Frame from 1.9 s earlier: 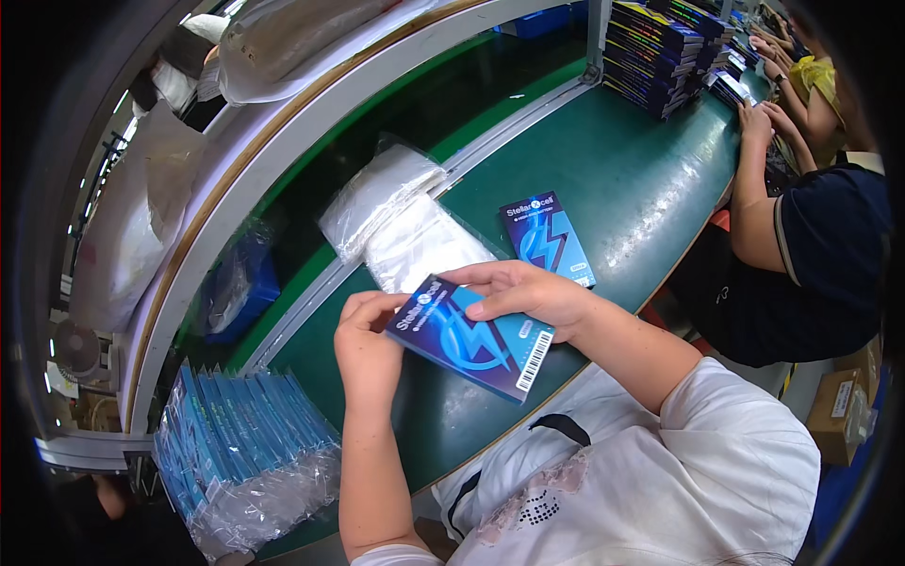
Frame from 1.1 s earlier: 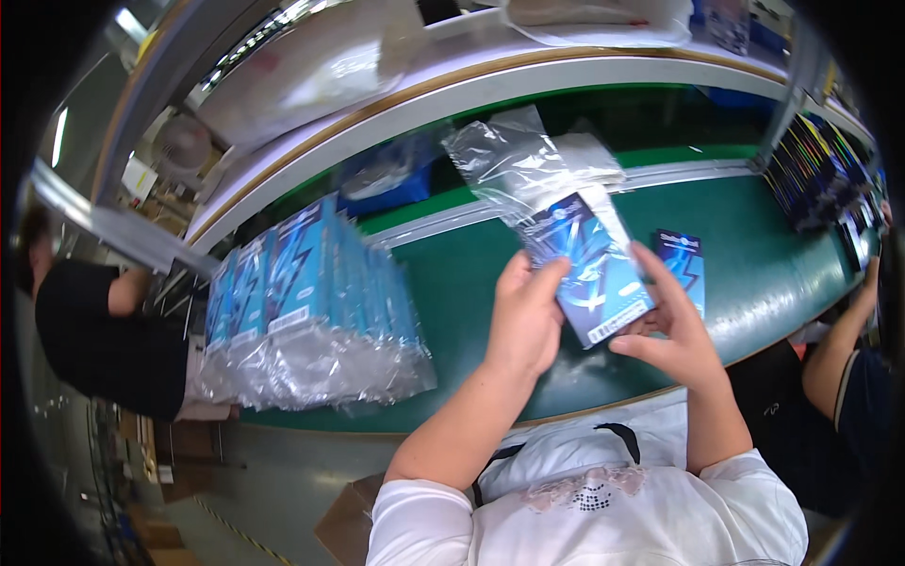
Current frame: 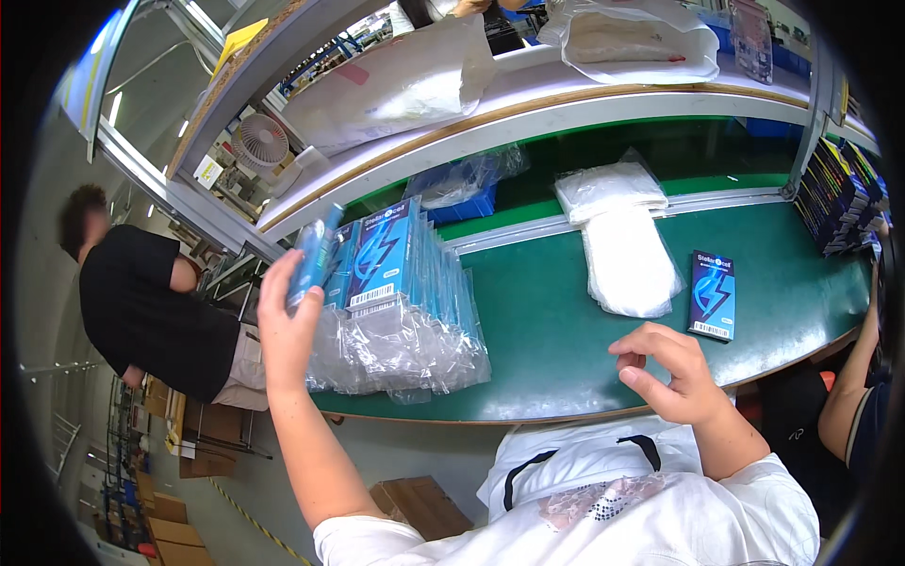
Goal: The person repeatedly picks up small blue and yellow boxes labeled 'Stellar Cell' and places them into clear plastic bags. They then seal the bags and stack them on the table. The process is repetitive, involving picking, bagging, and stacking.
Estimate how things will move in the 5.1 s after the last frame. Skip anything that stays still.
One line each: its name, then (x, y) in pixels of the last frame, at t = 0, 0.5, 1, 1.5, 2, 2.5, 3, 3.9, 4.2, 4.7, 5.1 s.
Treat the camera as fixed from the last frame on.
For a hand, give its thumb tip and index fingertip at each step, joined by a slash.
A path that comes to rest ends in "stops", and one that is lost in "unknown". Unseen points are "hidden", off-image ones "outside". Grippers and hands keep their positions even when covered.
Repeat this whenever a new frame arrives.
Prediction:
light blue Stellar Cell box: (314, 258) hidden hidden hidden hidden hidden hidden (292, 284) stops
clear plastic bag: (314, 269) hidden hidden hidden hidden hidden hidden (286, 315) stops
light blue Stellar Cell box: (711, 296) (711, 296) (711, 296) (711, 296) (700, 280) (699, 319) (648, 334) (645, 294) (644, 286) (658, 303) (406, 235)
clear plastic bag: hidden hidden hidden hidden hidden (631, 265) (625, 259) (639, 272) (641, 284) (653, 320) (406, 250)
left hand: (312, 292)/(299, 254) (315, 282)/(310, 267) (295, 264)/(277, 261) (294, 269)/(287, 258) (618, 322)/(631, 304) (619, 277)/(623, 268) (594, 295)/(600, 282) (633, 308)/(642, 291) (634, 305)/(648, 289) (641, 318)/(659, 304) (404, 308)/(372, 229)
right hand: (626, 374)/(620, 352) (639, 350)/(634, 341) (664, 332)/(656, 330) (705, 287)/(719, 268) (691, 306)/(715, 270) (709, 300)/(690, 288) (661, 311)/(641, 289) (653, 345)/(680, 249) (650, 378)/(662, 263) (628, 385)/(617, 362) (636, 380)/(633, 321)

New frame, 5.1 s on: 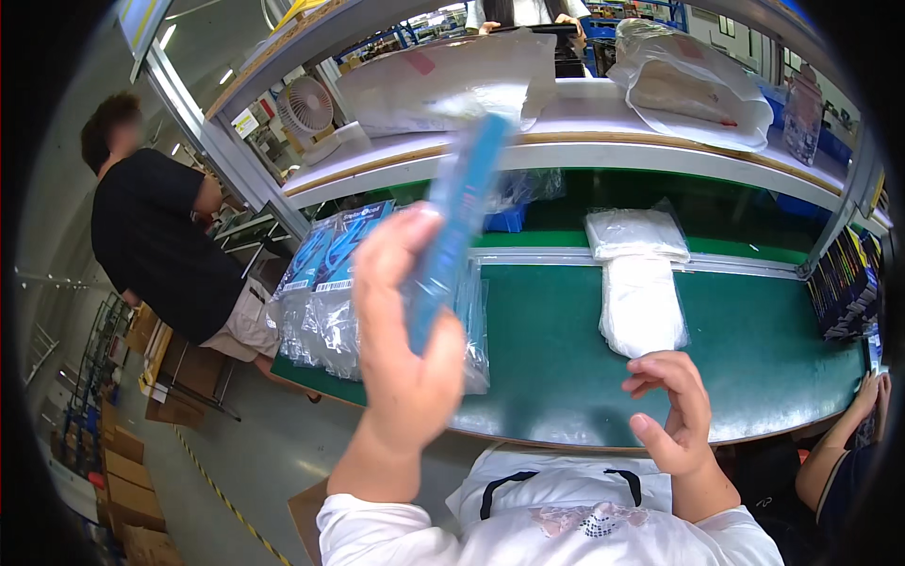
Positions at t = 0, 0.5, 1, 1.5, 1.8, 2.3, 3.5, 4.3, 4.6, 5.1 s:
light blue Stellar Cell box: (308, 255) (308, 255) (308, 255) (325, 250) (327, 251) (323, 254) (292, 264) hidden hidden hidden
clear plastic bag: (297, 286) (297, 286) (297, 286) (330, 276) (339, 278) (333, 281) (285, 292) hidden hidden hidden
light blue Stellar Cell box: (455, 233) (419, 226) (411, 236) (470, 220) (489, 218) (485, 222) (397, 248) hidden hidden hidden
clear plastic bag: (450, 248) (422, 254) (407, 275) (470, 257) (493, 258) (488, 263) (391, 288) hidden hidden hidden
stack of bagged light blue boxes: (346, 297) (346, 297) (346, 297) (392, 299) (395, 296) (390, 297) (359, 293) (393, 266) (393, 266) hidden
left hand: (438, 304)/(430, 219) (440, 257)/(431, 226) (288, 364)/(287, 341) (350, 334)/(352, 329) (349, 311)/(356, 306) (324, 306)/(339, 302) (291, 271)/(310, 267) (346, 256)/(342, 244) (403, 248)/(387, 227) (613, 339)/(606, 280)
right hand: (634, 420)/(645, 364) (624, 409)/(620, 386) (601, 391)/(597, 365) (496, 281)/(487, 295) (514, 284)/(496, 294) (506, 302)/(493, 301) (424, 297)/(428, 319) (582, 327)/(565, 335) (778, 343)/(771, 339) (859, 350)/(855, 357)

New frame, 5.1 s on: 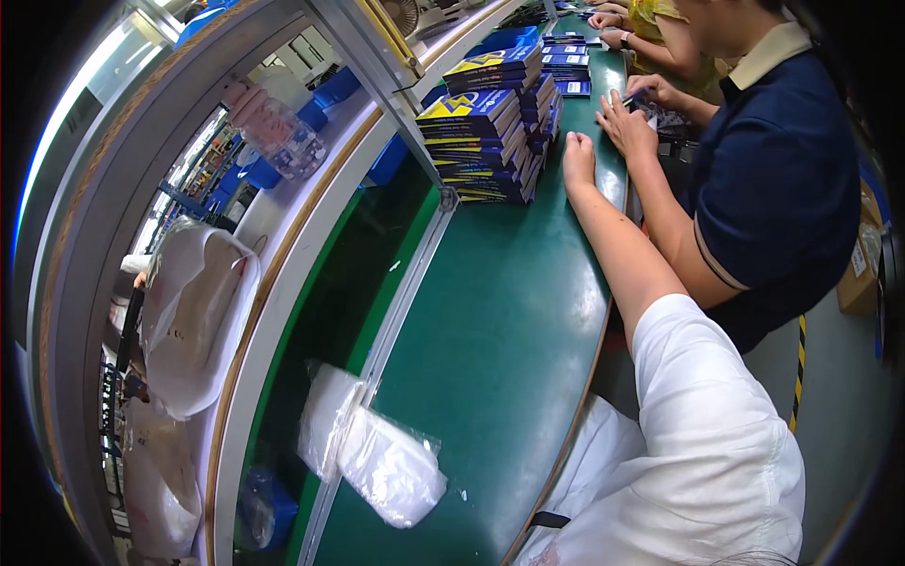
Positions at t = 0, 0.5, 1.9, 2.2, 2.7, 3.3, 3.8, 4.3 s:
tall stacks of blue and yellow boxes: (488, 134) (488, 138) (473, 209) (451, 253) (426, 281) (422, 280) (436, 279) (425, 278)
short stack of blue and yellow boxes: (542, 113) (552, 114) (552, 199) (526, 254) (524, 248) (525, 250) (539, 253) (535, 281)
left hand: outside/(328, 548) (570, 419)/(538, 361) (467, 353)/(455, 324) (369, 326)/(409, 293) (344, 320)/(379, 300) (341, 309)/(376, 291) (351, 301)/(384, 288) (359, 282)/(387, 279)
right hand: (569, 129)/(575, 133) (582, 85)/(560, 98) (545, 132)/(525, 147) (541, 179)/(523, 197) (555, 247)/(543, 242) (515, 200)/(511, 194) (561, 170)/(558, 192) (556, 243)/(543, 259)

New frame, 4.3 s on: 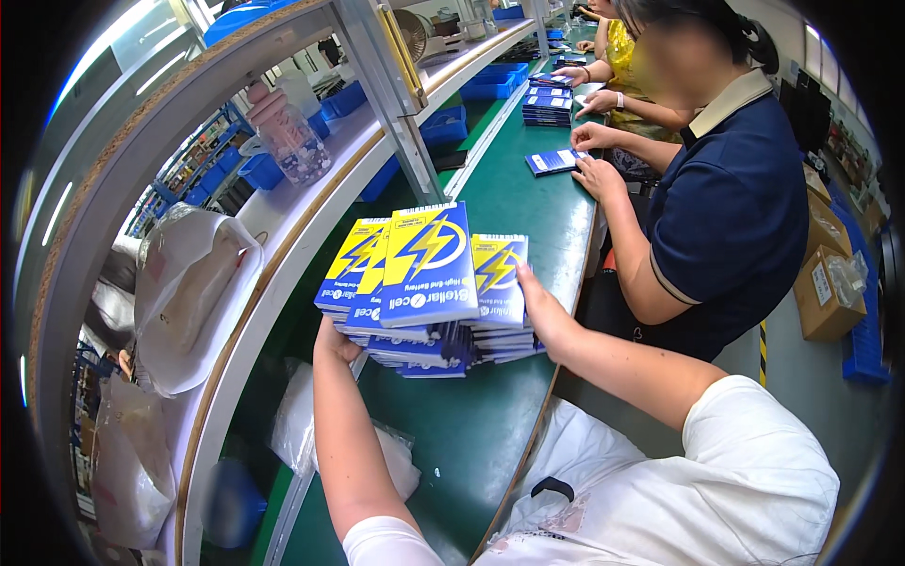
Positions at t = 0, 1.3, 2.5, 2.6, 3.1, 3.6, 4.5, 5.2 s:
tall stacks of blue and yellow boxes: (403, 290) (387, 303) (389, 300) (389, 300) (389, 300) (389, 300) (387, 282) (431, 288)
short stack of blue and yellow boxes: (502, 300) (479, 345) (497, 356) (497, 356) (495, 344) (487, 352) (487, 352) (521, 361)
blue and yellow Stellar Cell box: hidden (524, 369) (514, 294) (485, 315) (485, 330) (482, 346) (482, 346) (516, 355)
left hand: (341, 290)/(367, 290) (346, 375)/(315, 352) (429, 415)/(428, 399) (417, 418)/(419, 403) (437, 360)/(461, 339) (329, 408)/(391, 400) (491, 442)/(497, 437) (552, 362)/(563, 345)
right hand: (523, 266)/(510, 281) (484, 283)/(497, 257) (518, 256)/(521, 254) (497, 284)/(514, 253) (499, 269)/(482, 294) (490, 202)/(480, 241) (435, 201)/(419, 236) (570, 164)/(549, 186)

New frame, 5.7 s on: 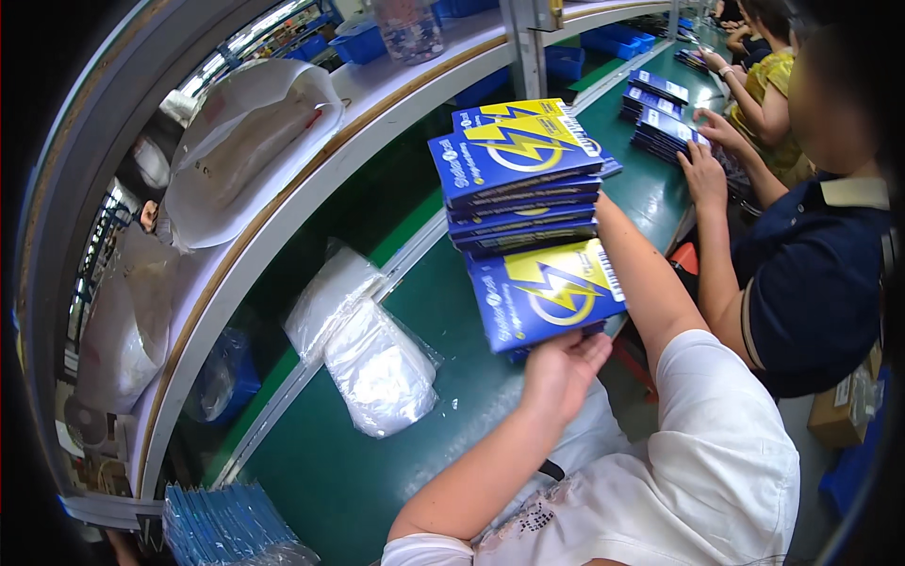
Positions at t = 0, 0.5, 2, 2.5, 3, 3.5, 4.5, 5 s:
tall stacks of blue and yellow boxes: (523, 184) (514, 164) (513, 176) stops
short stack of blue and yellow boxes: (544, 300) (457, 253) (444, 268) stops
blue and yellow Stellar Cell box: (546, 293) (441, 235) (430, 218) (409, 323) (412, 447) (414, 439) (365, 400) (346, 450)
clear plastic bag: hidden hidden hidden (374, 375) (368, 369) (374, 367) (374, 406) (354, 467)
left hand: (577, 329)/(586, 320) (446, 277)/(465, 292) (388, 424)/(383, 406) (376, 415)/(368, 397) (369, 414)/(363, 399) (368, 412)/(370, 405) (402, 449)/(423, 416) (346, 478)/(327, 439)
right hand: (575, 144)/(550, 157) (605, 166)/(575, 171) (425, 254)/(427, 209) (400, 346)/(416, 271) (418, 430)/(392, 398) (418, 424)/(396, 393) (427, 440)/(385, 378) (381, 480)/(351, 442)

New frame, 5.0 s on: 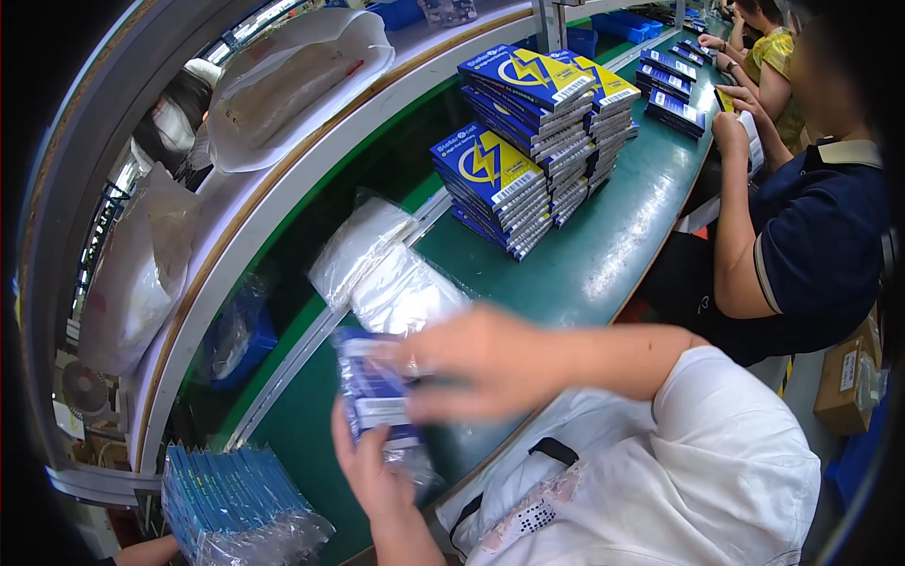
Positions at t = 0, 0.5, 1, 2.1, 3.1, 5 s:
blue and yellow Stellar Cell box: (378, 389) (337, 417) (337, 417) (337, 417) hidden hidden
clear plastic bag: (385, 410) (343, 432) (343, 432) (343, 432) hidden hidden
blue and yellow Stellar Cell box: (485, 163) (466, 174) (481, 341) (429, 361) (330, 407) (331, 418)
clear plastic bag: hidden (414, 308) (409, 315) (396, 298) (344, 423) (340, 434)
blue and yellow Stellar Cell box: hidden hidden (491, 165) (491, 165) (491, 165) (443, 366)
left hand: (375, 423)/(354, 383) (421, 382)/(425, 359) (402, 354)/(398, 333) (399, 353)/(393, 335) (355, 426)/(321, 405) (405, 361)/(400, 348)
right hand: (425, 410)/(394, 363) (471, 219)/(459, 176) (475, 322)/(454, 319) (434, 362)/(440, 354) (430, 219)/(431, 171) (449, 351)/(459, 347)

